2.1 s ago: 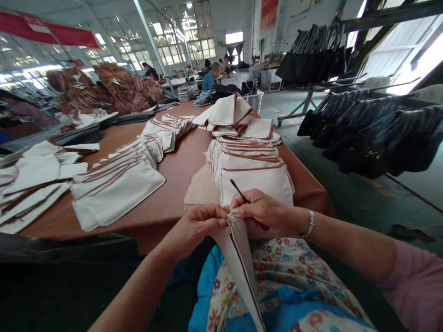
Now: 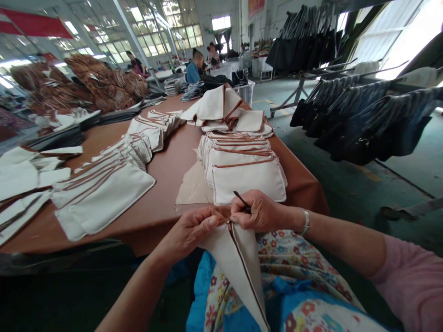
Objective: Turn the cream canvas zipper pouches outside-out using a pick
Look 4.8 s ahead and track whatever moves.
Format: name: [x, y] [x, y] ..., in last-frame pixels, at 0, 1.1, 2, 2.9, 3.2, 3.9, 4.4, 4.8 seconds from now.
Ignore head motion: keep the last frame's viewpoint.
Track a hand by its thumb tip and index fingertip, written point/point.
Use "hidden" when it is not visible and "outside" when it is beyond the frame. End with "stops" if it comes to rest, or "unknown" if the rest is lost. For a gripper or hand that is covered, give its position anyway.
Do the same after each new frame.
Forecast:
red-handled metal pick: [247, 207] [251, 194] [249, 204] [253, 195] [248, 198] [251, 201] [253, 204] [259, 179]
cream canvas zipper pouch: [238, 263] [225, 261] [236, 261] [235, 258] [238, 261] [241, 267] [240, 267] [238, 250]
left hand: [221, 224]/[222, 232] [188, 256]/[190, 251] [231, 218]/[226, 221] [231, 217]/[231, 227] [233, 216]/[235, 227] [239, 215]/[232, 226] [237, 215]/[229, 227] [231, 202]/[226, 215]
right hand: [234, 220]/[240, 223] [240, 206]/[243, 207] [234, 215]/[237, 215] [237, 203]/[239, 206] [236, 216]/[238, 214] [243, 221]/[240, 221] [237, 219]/[244, 223] [242, 199]/[232, 183]

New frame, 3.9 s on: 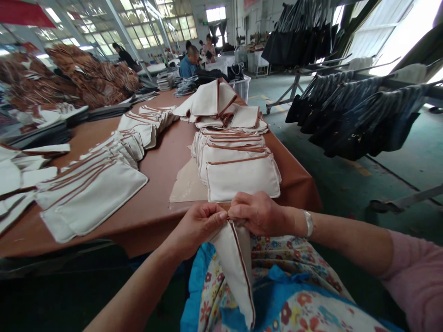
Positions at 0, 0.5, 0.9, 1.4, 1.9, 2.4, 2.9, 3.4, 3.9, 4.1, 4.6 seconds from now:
red-handled metal pick: [242, 199] [244, 201] [250, 176] [276, 105] [273, 116] [272, 124] [252, 148] [224, 183] [225, 199] [226, 194] [234, 193]
cream canvas zipper pouch: [235, 263] [234, 263] [232, 246] [248, 177] [241, 111] stops
cream canvas zipper pouch: [242, 177] [242, 177] [242, 177] [242, 177] [239, 174] [242, 175] [244, 231] [225, 244] [212, 266] [219, 259] [223, 258]
left hand: [230, 213]/[224, 224] [227, 213]/[220, 225] [221, 200]/[217, 213] unknown
right hand: [235, 218]/[232, 219] [228, 217]/[235, 220] [232, 197]/[223, 180] [254, 120]/[252, 121] unknown

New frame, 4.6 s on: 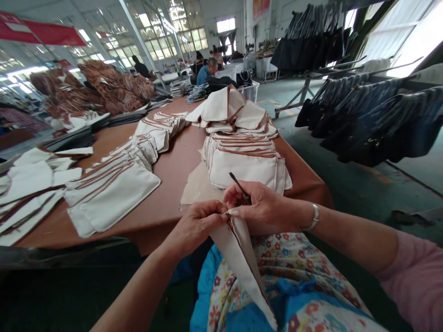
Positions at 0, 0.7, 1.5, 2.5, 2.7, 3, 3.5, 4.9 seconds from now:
red-handled metal pick: [247, 196] [247, 196] hidden [249, 203] [252, 201] [253, 183] [253, 189] [245, 201]
cream canvas zipper pouch: [239, 258] [245, 256] [246, 265] [255, 253] [256, 251] [248, 234] [238, 252] [240, 249]
left hand: [229, 217]/[227, 223] [229, 215]/[230, 222] [236, 217]/[231, 227] [235, 217]/[226, 227] [227, 221]/[222, 234] [233, 222]/[234, 230] [206, 255]/[209, 255] [233, 218]/[232, 223]
right hand: [232, 214]/[228, 204] [234, 214]/[234, 212] [244, 225]/[240, 229] [235, 216]/[244, 223] [238, 217]/[242, 220] [237, 202]/[232, 192] [241, 207]/[245, 206] [231, 222]/[233, 212]

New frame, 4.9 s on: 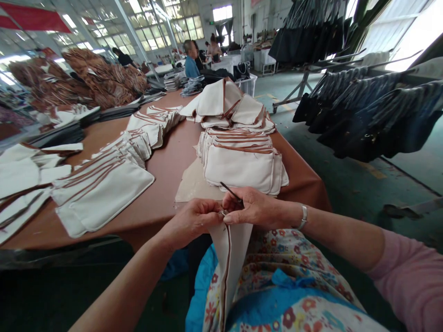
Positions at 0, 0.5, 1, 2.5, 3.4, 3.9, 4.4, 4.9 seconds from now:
red-handled metal pick: [239, 200] [241, 200] [240, 199] [254, 202] [270, 244] [259, 246] [262, 251] [251, 204]
cream canvas zipper pouch: [230, 258] [234, 253] [234, 254] [236, 261] [234, 256] [235, 258] [240, 260] [240, 259]
left hand: [227, 218]/[226, 224] [233, 216]/[228, 224] [233, 216]/[229, 224] [232, 219]/[227, 229] [225, 217]/[224, 222] [225, 219]/[226, 223] [230, 227]/[231, 232] [230, 224]/[228, 230]
right hand: [225, 223]/[227, 212] [231, 213]/[230, 213] [234, 214]/[233, 214] [238, 211]/[247, 220] [249, 223]/[253, 252] [242, 232]/[244, 254] [257, 246]/[262, 271] [243, 211]/[238, 213]

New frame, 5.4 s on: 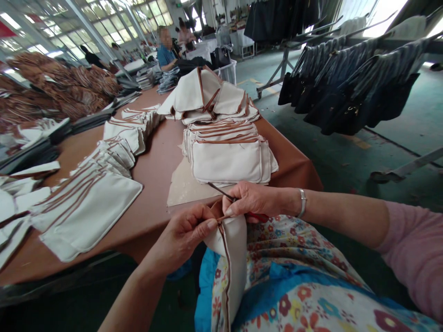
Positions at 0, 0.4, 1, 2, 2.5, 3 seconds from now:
red-handled metal pick: [235, 201] [257, 208] [256, 242] [247, 251] [239, 235] [249, 212]
left hand: [217, 221]/[214, 231] [212, 219]/[211, 225] [210, 222]/[210, 229] [219, 228]/[210, 235] [222, 229]/[208, 224] [219, 229]/[206, 225]
right hand: [227, 216]/[228, 216] [239, 193]/[236, 216] [237, 229]/[245, 265] [233, 232]/[241, 263] [234, 235]/[246, 247] [236, 220]/[241, 225]

